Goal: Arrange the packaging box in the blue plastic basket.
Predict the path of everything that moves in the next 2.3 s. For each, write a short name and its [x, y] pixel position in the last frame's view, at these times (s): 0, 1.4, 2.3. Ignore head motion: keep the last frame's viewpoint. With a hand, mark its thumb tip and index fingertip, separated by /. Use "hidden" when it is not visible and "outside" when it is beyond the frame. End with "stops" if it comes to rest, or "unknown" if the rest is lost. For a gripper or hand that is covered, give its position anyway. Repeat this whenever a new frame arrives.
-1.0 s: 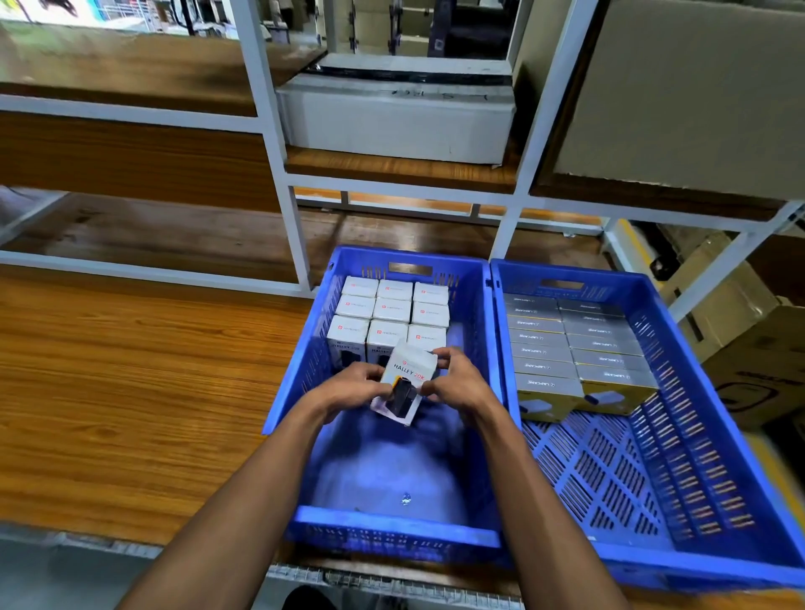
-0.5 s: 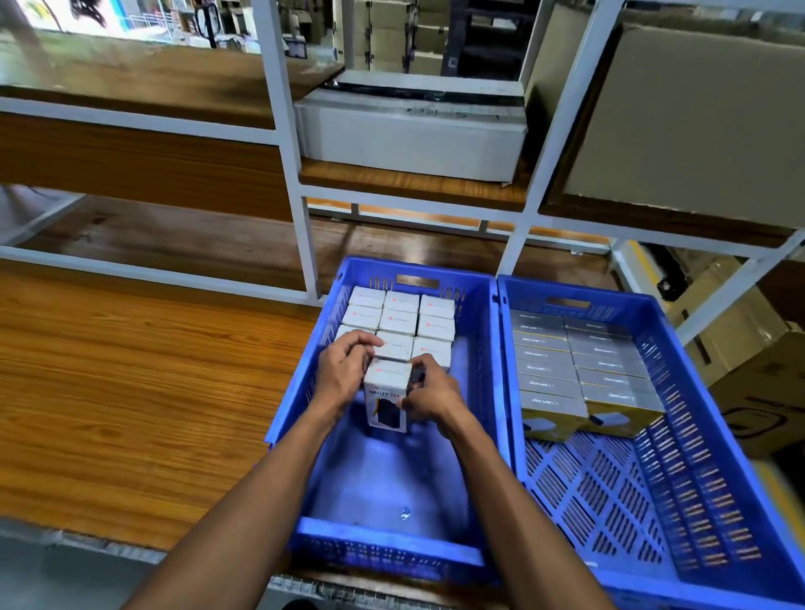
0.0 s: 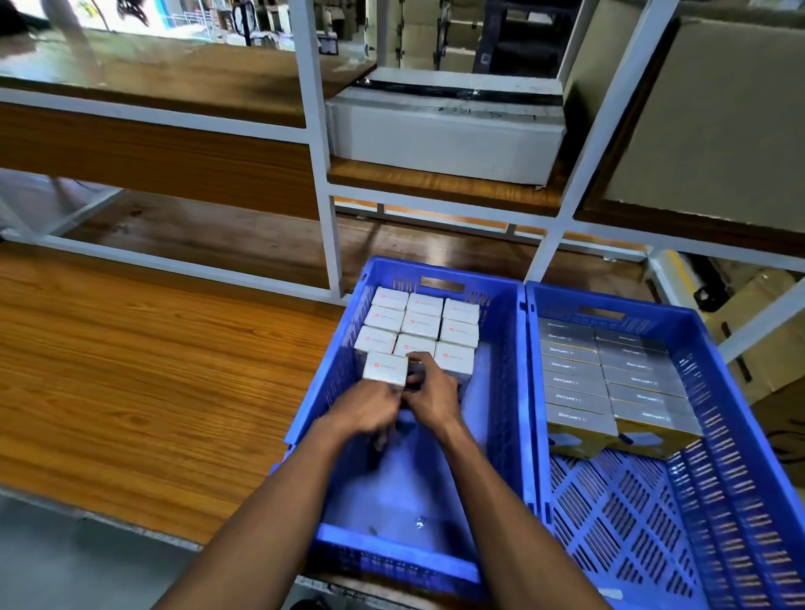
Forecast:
small white packaging box: [384, 377] [366, 374] [364, 374]
left hand: [393, 406]/[391, 423] [393, 407]/[378, 411] [385, 409]/[373, 415]
right hand: [408, 401]/[405, 365] [435, 372]/[470, 340] [443, 370]/[499, 351]

